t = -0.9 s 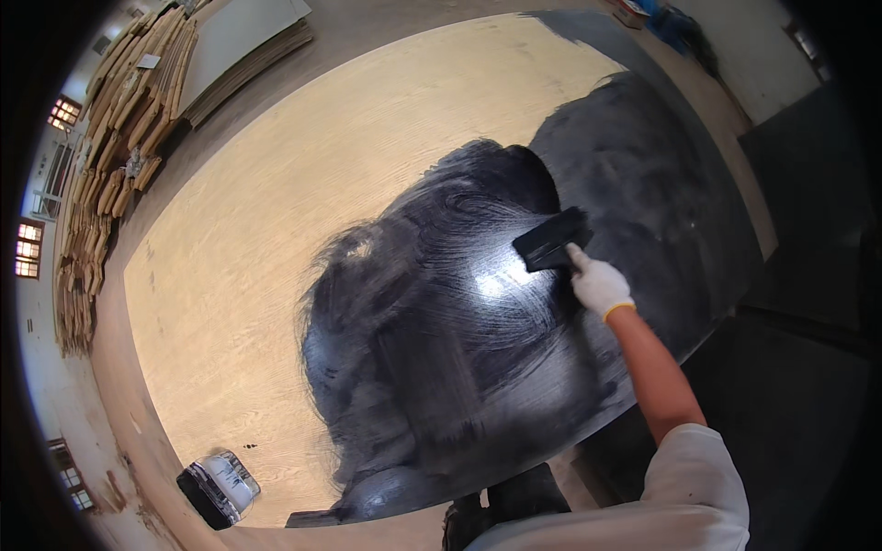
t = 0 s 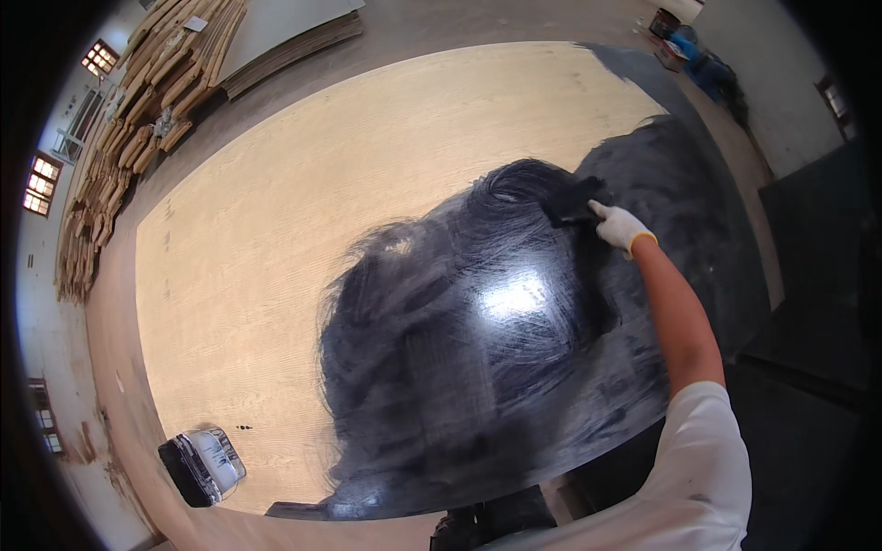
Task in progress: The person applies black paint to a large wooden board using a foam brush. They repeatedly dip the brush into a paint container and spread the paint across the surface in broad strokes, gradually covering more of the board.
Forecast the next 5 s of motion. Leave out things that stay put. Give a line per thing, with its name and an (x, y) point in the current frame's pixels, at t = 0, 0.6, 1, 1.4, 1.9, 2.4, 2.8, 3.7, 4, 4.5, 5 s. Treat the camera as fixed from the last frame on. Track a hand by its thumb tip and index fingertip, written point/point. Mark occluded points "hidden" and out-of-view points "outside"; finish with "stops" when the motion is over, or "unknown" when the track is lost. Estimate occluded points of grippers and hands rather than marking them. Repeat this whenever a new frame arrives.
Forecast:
black foam brush: (576, 201) (385, 266) (395, 264) (377, 316) (549, 328) (329, 334) (341, 280) (351, 271) (328, 344) (308, 335) (332, 429)
right hand: (608, 229)/(591, 200) (421, 294)/(402, 270) (430, 291)/(416, 264) (423, 337)/(399, 309) (581, 362)/(564, 326) (378, 354)/(351, 333) (377, 293)/(358, 268) (385, 296)/(368, 263) (365, 342)/(344, 317) (347, 357)/(328, 333) (364, 431)/(343, 411)

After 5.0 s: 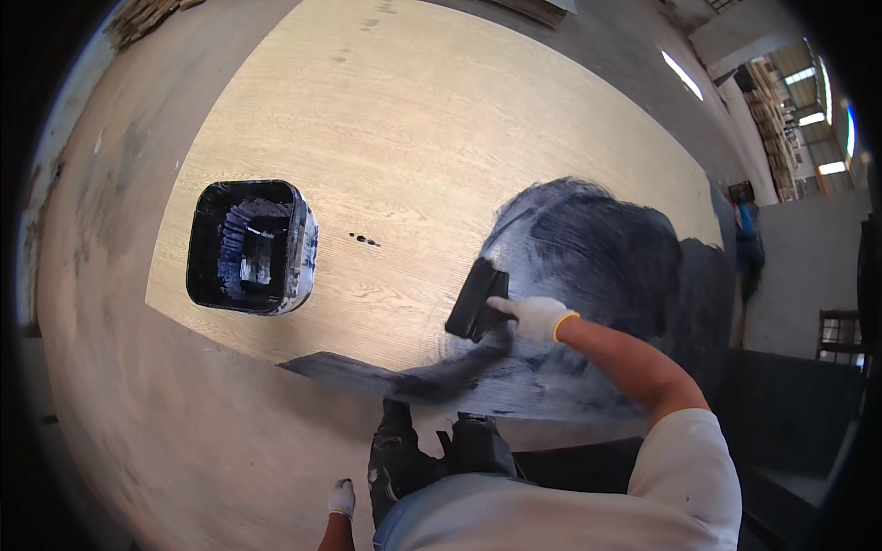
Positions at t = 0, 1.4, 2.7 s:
black foam brush: (477, 299) (474, 319) (470, 343)
left hand: (349, 476)/(350, 476) (348, 485)/(345, 480) (361, 493)/(358, 487)
right hand: (532, 312)/(504, 287) (514, 337)/(491, 306) (503, 366)/(482, 337)

